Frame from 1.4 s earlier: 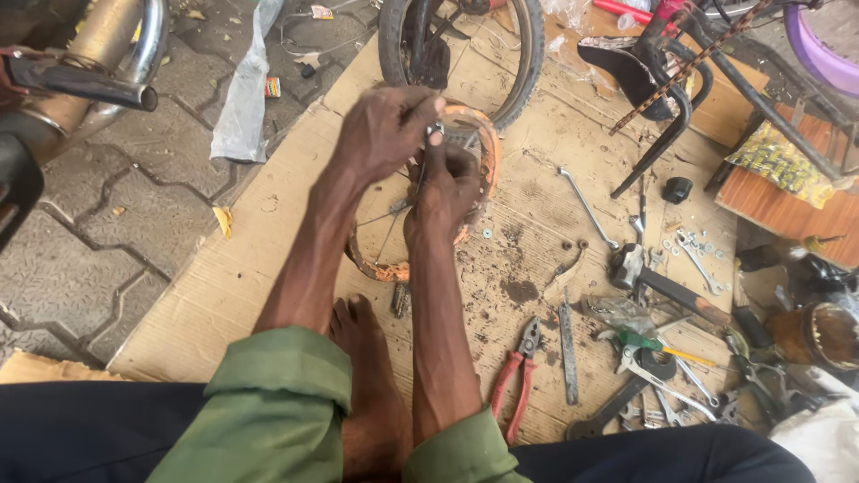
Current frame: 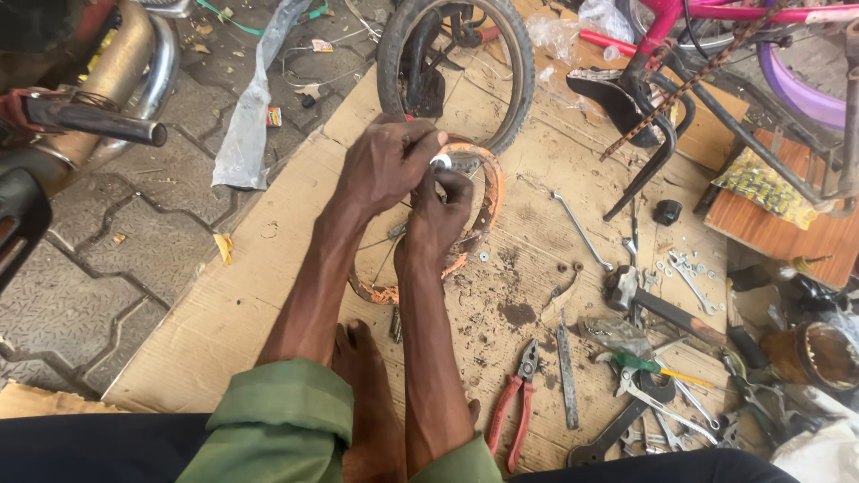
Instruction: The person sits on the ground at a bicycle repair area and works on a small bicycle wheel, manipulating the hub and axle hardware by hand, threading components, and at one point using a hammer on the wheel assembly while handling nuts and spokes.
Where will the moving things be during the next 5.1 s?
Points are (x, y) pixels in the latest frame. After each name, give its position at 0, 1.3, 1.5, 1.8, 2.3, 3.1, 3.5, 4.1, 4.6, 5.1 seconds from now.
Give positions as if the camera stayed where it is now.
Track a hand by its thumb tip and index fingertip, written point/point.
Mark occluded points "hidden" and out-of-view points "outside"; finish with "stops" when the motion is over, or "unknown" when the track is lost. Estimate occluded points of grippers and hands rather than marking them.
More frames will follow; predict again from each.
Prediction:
small round metal spoke key: (440, 162) (440, 170) (434, 164) (433, 164) (433, 161) (435, 164) (435, 168) (437, 169) (421, 188) (402, 211)
left hand: (440, 136)/(436, 133) (447, 144)/(439, 142) (435, 136)/(428, 134) (432, 135)/(423, 133) (431, 137)/(423, 134) (434, 137)/(426, 137) (432, 138)/(425, 137) (434, 139)/(429, 143) (431, 138)/(425, 138) (433, 164)/(452, 141)
right hand: (431, 167)/(439, 174) (424, 162)/(440, 163) (419, 167)/(428, 160) (418, 161)/(432, 171) (425, 164)/(433, 174) (422, 159)/(424, 154) (420, 160)/(433, 164) (420, 156)/(436, 160) (425, 165)/(425, 173) (391, 215)/(407, 212)

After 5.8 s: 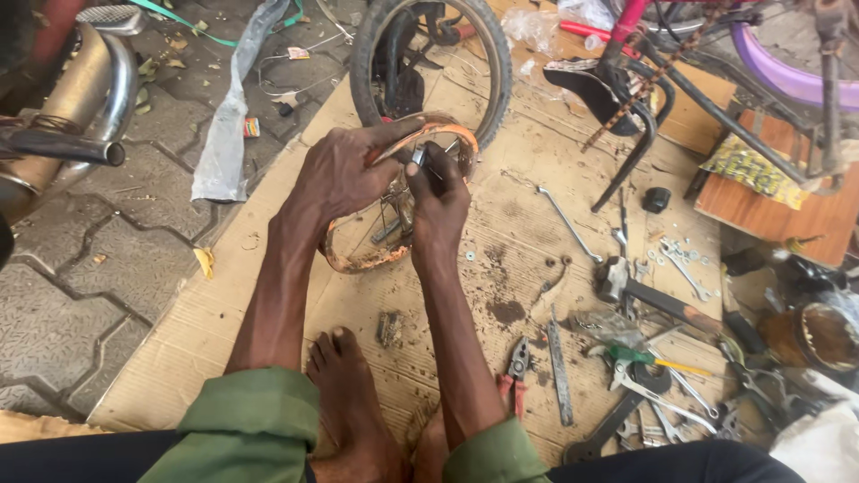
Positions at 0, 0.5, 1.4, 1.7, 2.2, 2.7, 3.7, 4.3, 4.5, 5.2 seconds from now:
small orange spoked bicycle wheel rim: (400, 196) (382, 195) (363, 188) (361, 188) (367, 187) (363, 186) (406, 201) (410, 199) (413, 202) (419, 201)
small round metal spoke key: (419, 157) (397, 141) (350, 136) (349, 139) (363, 141) (361, 145) hidden hidden hidden hidden
left hand: (394, 167)/(416, 120) (386, 138)/(389, 117) (336, 129)/(342, 108) (334, 125)/(341, 114) (340, 126)/(345, 116) (337, 120)/(345, 109) (428, 190)/(413, 152) stops
right hand: (409, 167)/(427, 142) (394, 158)/(396, 134) (342, 150)/(351, 124) (339, 151)/(356, 132) (352, 136)/(371, 123) (347, 154)/(368, 130) (440, 183)/(436, 162) (430, 184)/(447, 157) (430, 168)/(442, 162) (420, 192)/(427, 160)

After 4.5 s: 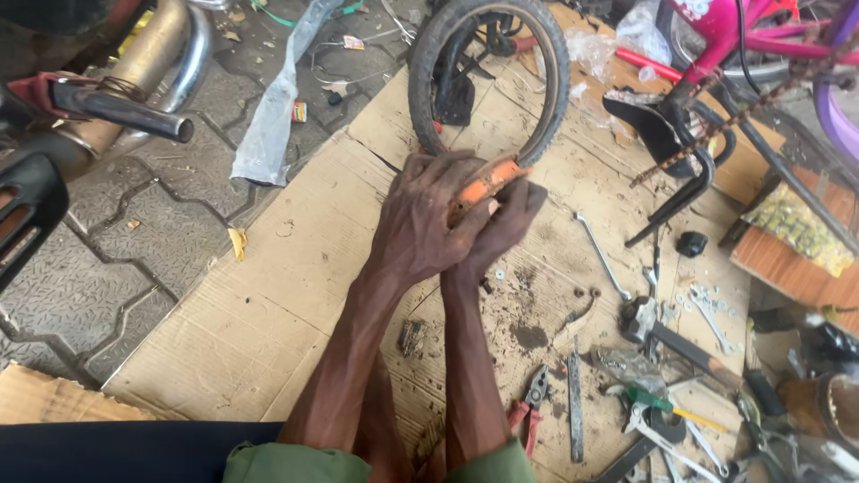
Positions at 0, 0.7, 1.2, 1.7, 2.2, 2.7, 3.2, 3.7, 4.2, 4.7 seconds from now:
left hand: (481, 204)/(474, 162) (482, 207)/(473, 167) (484, 199)/(471, 160) (492, 200)/(480, 158) (496, 204)/(483, 161) (499, 204)/(493, 164) (498, 210)/(493, 165) (499, 208)/(506, 172) (485, 206)/(468, 146) (490, 196)/(490, 166)
right hand: (479, 183)/(493, 179) (466, 206)/(476, 174) (477, 199)/(486, 173) (496, 189)/(495, 165) (512, 191)/(488, 171) (486, 202)/(504, 167) (492, 200)/(481, 180) (483, 203)/(501, 176) (479, 198)/(485, 167) (497, 184)/(485, 166)

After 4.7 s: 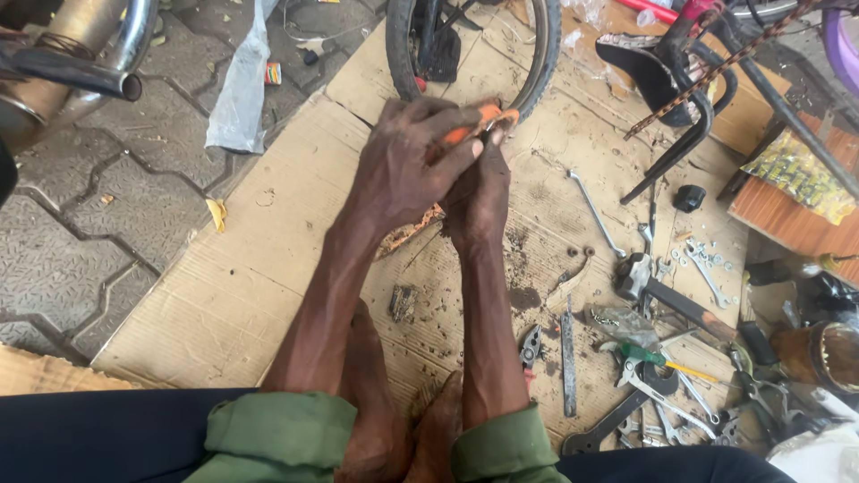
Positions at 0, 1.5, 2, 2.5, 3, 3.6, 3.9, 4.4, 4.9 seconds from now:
small orange spoked bicycle wheel rim: (443, 177) (442, 173) (447, 173) (445, 174) (448, 171) (456, 168) (452, 167) (455, 162) (458, 163)
left hand: (473, 150)/(473, 117) (474, 150)/(450, 93) (476, 154)/(452, 102) (474, 155)/(451, 102) (479, 153)/(454, 102) (486, 158)/(458, 105) (487, 158)/(457, 107) (493, 158)/(459, 108) (496, 162)/(461, 108)
right hand: (484, 139)/(471, 121) (460, 150)/(478, 109) (461, 157)/(473, 119) (476, 155)/(473, 128) (466, 151)/(470, 122) (465, 160)/(483, 120) (488, 143)/(476, 119) (484, 154)/(479, 127) (487, 153)/(477, 125)

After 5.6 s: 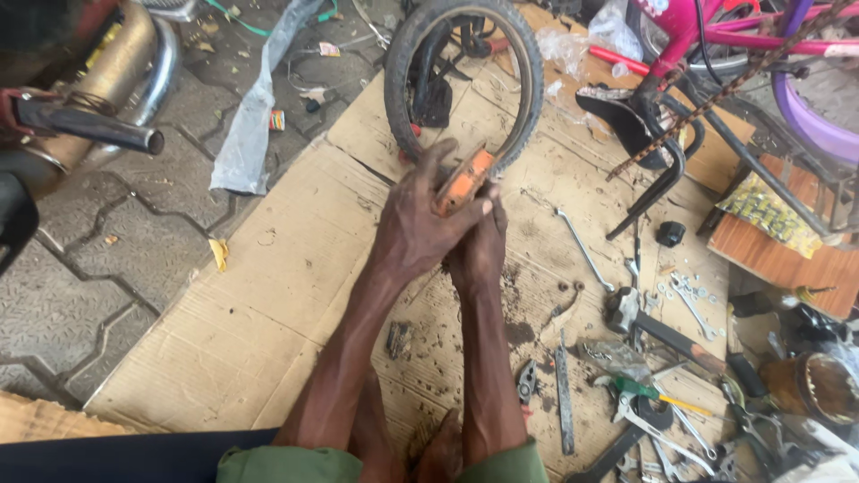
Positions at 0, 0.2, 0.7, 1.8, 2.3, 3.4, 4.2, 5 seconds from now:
small orange spoked bicycle wheel rim: (451, 207) (455, 211) (455, 211) (464, 218) (465, 248) (459, 243) (440, 238) (438, 241)
left hand: (486, 206)/(451, 145) (488, 209)/(447, 136) (492, 210)/(449, 141) (507, 220)/(464, 160) (485, 216)/(499, 216) (481, 209)/(479, 200) (442, 195)/(454, 182) (445, 204)/(453, 187)
right hand: (478, 188)/(465, 169) (456, 207)/(483, 163) (460, 203)/(466, 168) (490, 196)/(474, 181) (525, 201)/(521, 198) (489, 207)/(492, 188) (605, 319)/(605, 311) (584, 348)/(594, 349)

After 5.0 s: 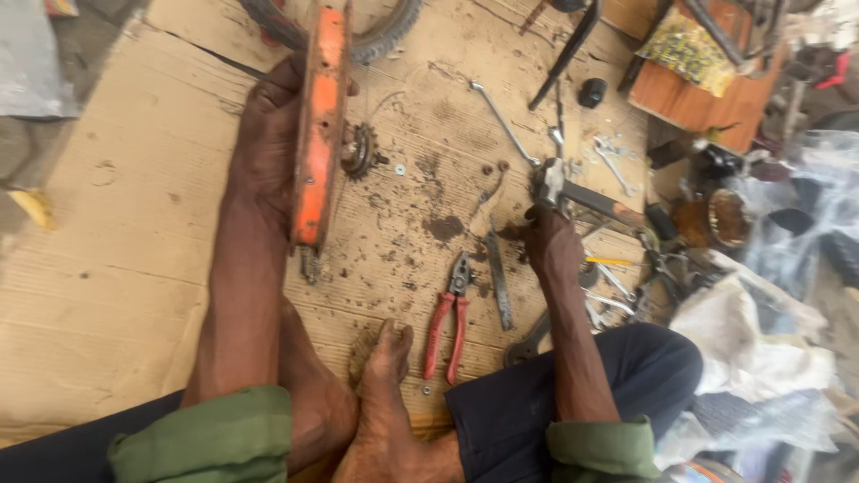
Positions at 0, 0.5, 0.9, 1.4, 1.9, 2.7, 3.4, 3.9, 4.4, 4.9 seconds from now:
small orange spoked bicycle wheel rim: (326, 131) (328, 140) (327, 140) (330, 134) (339, 122) (341, 122) (351, 125) stops
tiny metal spoke nipple: hidden hidden hidden hidden hidden hidden hidden (399, 56) (375, 56) (376, 63)
left hand: (322, 80)/(327, 53) (328, 75)/(334, 55) (331, 75)/(335, 53) (333, 75)/(336, 52) (337, 66)/(347, 49) (341, 63)/(353, 54) (359, 72)/(368, 66) (360, 69)/(374, 69) stops
right hand: (517, 225)/(526, 224) (536, 221)/(543, 216) (538, 220)/(541, 221) (525, 213)/(526, 212) (506, 217)/(518, 211) (511, 219)/(526, 224) (506, 150)/(505, 137) (406, 60)/(402, 40) (378, 64)/(382, 56) (384, 70)/(383, 58)

